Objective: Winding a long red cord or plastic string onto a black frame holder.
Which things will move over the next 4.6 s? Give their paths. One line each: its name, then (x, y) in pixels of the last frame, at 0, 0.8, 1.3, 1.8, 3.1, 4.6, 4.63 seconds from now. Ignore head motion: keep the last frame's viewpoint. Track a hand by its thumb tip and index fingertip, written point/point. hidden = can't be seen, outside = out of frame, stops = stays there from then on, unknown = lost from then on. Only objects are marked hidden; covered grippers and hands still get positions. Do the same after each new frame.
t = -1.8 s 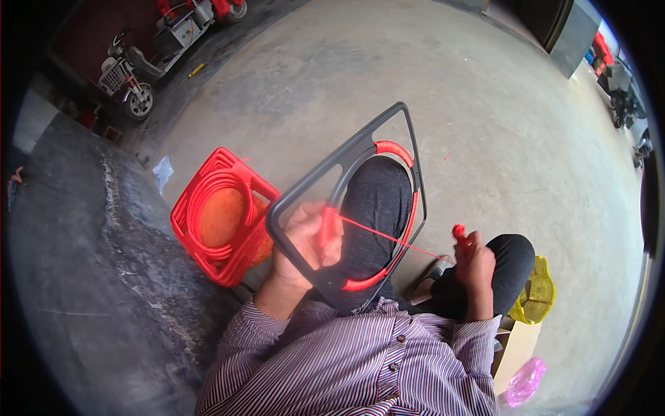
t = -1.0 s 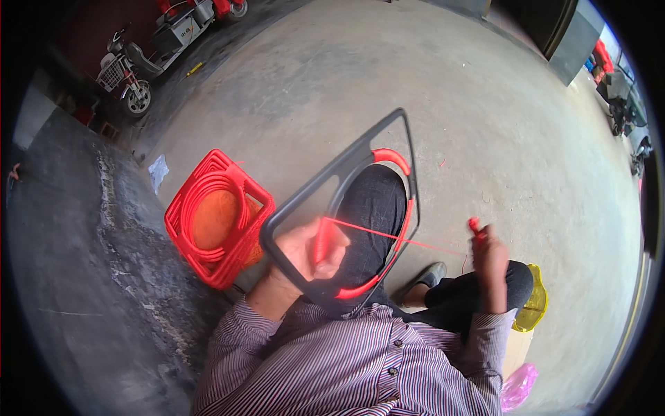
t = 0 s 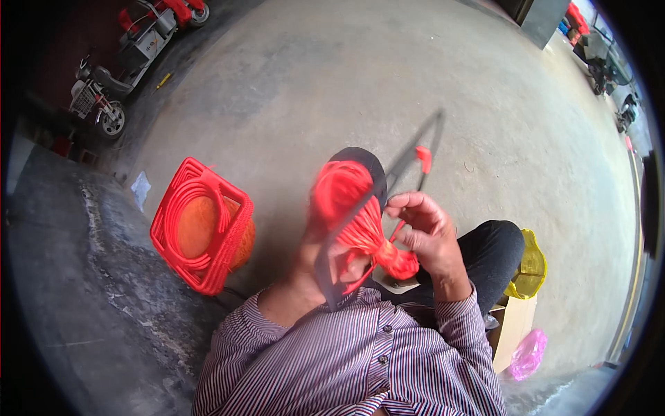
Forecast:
black plastic frame with ring: (372, 213) (325, 204) (391, 219) (354, 203) (385, 216) (381, 209) (392, 212)
bundle of red cord: (359, 220) (438, 238) (367, 196) (326, 210) (390, 200) (379, 218) (382, 212)
left hand: (345, 237)/(366, 224) (284, 208)/(306, 204) (344, 227)/(381, 231) (335, 230)/(351, 210) (338, 233)/(377, 231) (354, 235)/(379, 212) (361, 242)/(385, 217)
right hand: (394, 239)/(392, 199) (443, 219)/(437, 218) (380, 211)/(374, 192) (376, 258)/(375, 207) (393, 201)/(393, 191) (379, 196)/(379, 189) (385, 183)/(383, 175)

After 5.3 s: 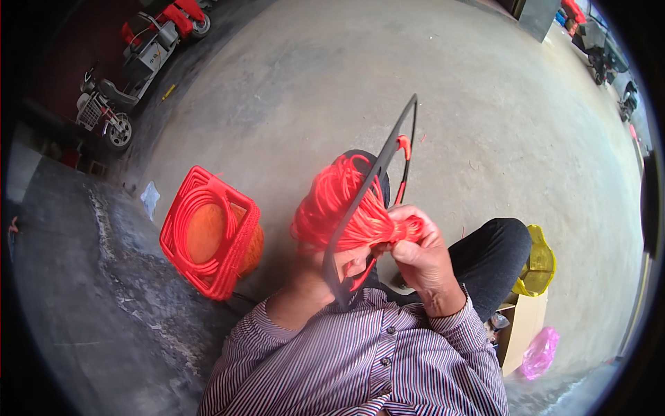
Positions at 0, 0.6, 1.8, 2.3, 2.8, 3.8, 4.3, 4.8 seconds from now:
black plastic frame with ring: (369, 203) (349, 205) (352, 202) (371, 204) (420, 230) (381, 210) (452, 270) (379, 206)
bundle of red cord: (351, 213) (403, 236) (495, 194) (382, 232) (379, 243) (396, 249) (402, 284) (350, 226)
left hand: (359, 244)/(363, 215) (322, 223)/(342, 207) (332, 236)/(341, 193) (349, 226)/(369, 204) (368, 248)/(400, 229) (354, 235)/(383, 231) (390, 233)/(407, 216) (371, 250)/(371, 202)
right hand: (391, 254)/(382, 217) (400, 218)/(404, 212) (532, 193)/(515, 164) (375, 224)/(387, 215) (406, 209)/(395, 178) (385, 218)/(388, 205) (393, 282)/(375, 278) (412, 243)/(402, 201)

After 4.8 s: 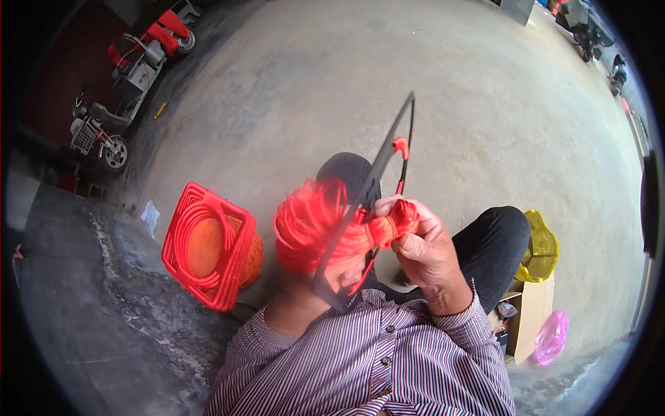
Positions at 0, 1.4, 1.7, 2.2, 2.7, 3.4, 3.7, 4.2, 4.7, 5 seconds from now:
black plastic frame with ring: (364, 206) (365, 207) (362, 205) (364, 205) (356, 204) (432, 252) (361, 202) (351, 203) (344, 207) (383, 213)
bundle of red cord: (335, 229) (338, 230) (359, 222) (397, 227) (417, 219) (376, 273) (342, 223) (459, 191) (394, 245) (389, 201)
left hand: (359, 251)/(356, 202) (342, 253)/(354, 211) (357, 249)/(360, 217) (342, 241)/(350, 200) (335, 243)/(344, 203) (344, 219)/(408, 225) (343, 248)/(353, 209) (337, 249)/(339, 195) (305, 218)/(349, 225) (350, 241)/(376, 216)
right hand: (398, 241)/(385, 200) (398, 233)/(381, 195) (398, 244)/(399, 211) (401, 236)/(405, 208) (429, 202)/(429, 188) (372, 254)/(363, 254) (403, 249)/(374, 208) (506, 177)/(487, 153) (386, 238)/(398, 221) (395, 183)/(390, 170)

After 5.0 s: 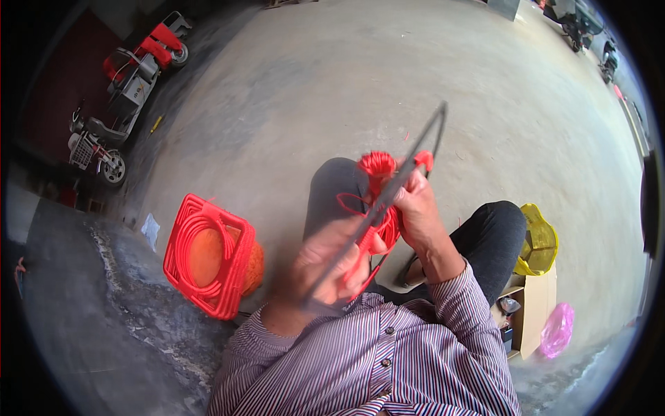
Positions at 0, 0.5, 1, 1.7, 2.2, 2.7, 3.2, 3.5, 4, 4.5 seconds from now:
black plastic frame with ring: (374, 213) (357, 206) (336, 206) (374, 217) (345, 205) (341, 204) (369, 209) (425, 252) (349, 202) (347, 205)
bundle of red cord: (380, 203) (332, 232) (472, 191) (359, 197) (326, 230) (478, 192) (368, 209) (377, 273) (367, 219) (384, 228)
left hand: (343, 241)/(368, 217) (331, 237)/(350, 206) (320, 248)/(324, 195) (344, 247)/(372, 229) (347, 243)/(343, 206) (320, 238)/(327, 196) (353, 240)/(369, 207) (355, 233)/(392, 228) (339, 255)/(346, 208) (322, 235)/(351, 214)
right hand: (385, 185)/(380, 172) (394, 258)/(372, 221) (517, 161)/(487, 155) (362, 180)/(356, 168) (385, 268)/(365, 222) (506, 161)/(483, 152) (359, 186)/(361, 182) (361, 252)/(347, 246) (406, 236)/(400, 207) (384, 223)/(390, 214)

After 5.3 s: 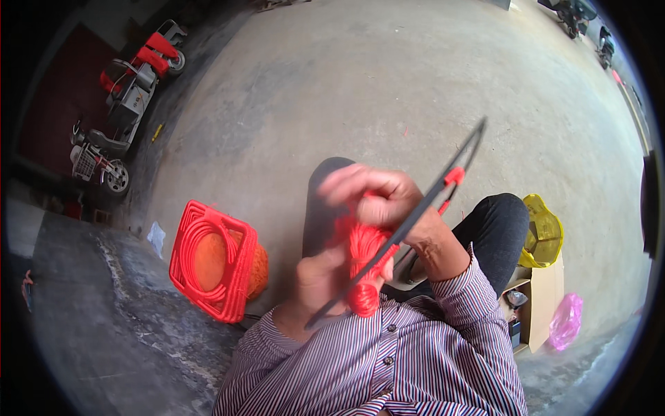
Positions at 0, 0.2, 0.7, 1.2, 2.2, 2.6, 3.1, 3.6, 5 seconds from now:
black plastic frame with ring: (402, 231) (344, 205) (363, 207) (373, 206) (339, 211) (348, 209) (407, 236) (352, 212) (307, 216)
bundle of red cord: (366, 255) (319, 226) (394, 207) (458, 183) (413, 217) (361, 235) (369, 249) (365, 214) (399, 259)
left hand: (338, 242)/(383, 234) (329, 254)/(338, 211) (352, 263)/(358, 213) (330, 261)/(361, 210) (305, 216)/(321, 195) (321, 213)/(354, 205) (351, 234)/(386, 220) (328, 243)/(344, 198) (273, 225)/(301, 209)
right hand: (352, 214)/(337, 197) (385, 257)/(361, 217) (453, 178)/(424, 160) (497, 159)/(475, 142) (436, 178)/(414, 170) (355, 218)/(356, 202) (359, 208)/(344, 203) (420, 223)/(414, 192) (386, 252)/(394, 237)

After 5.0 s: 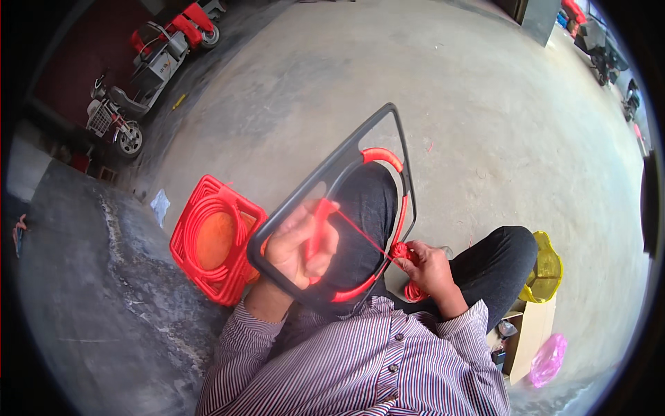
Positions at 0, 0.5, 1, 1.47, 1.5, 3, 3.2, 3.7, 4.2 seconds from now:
black plastic frame with ring: (341, 213) (382, 221) (385, 223) (360, 217) (355, 217) (367, 220) (361, 219) (336, 218) (361, 222)
bundle of red cord: (409, 270) (397, 223) (352, 234) (444, 214) (464, 215) (339, 228) (338, 230) (491, 233) (390, 243)
left hand: (306, 216)/(335, 205) (349, 246)/(375, 225) (340, 243)/(374, 226) (334, 242)/(347, 194) (337, 248)/(348, 193) (315, 224)/(354, 214) (314, 235)/(349, 206) (302, 227)/(314, 192) (331, 242)/(357, 217)
right hand: (398, 262)/(408, 249) (409, 201)/(401, 188) (398, 232)/(391, 198) (492, 220)/(480, 198) (514, 209)/(499, 189) (399, 259)/(386, 214) (379, 274)/(380, 230) (511, 197)/(495, 193) (388, 214)/(380, 213)

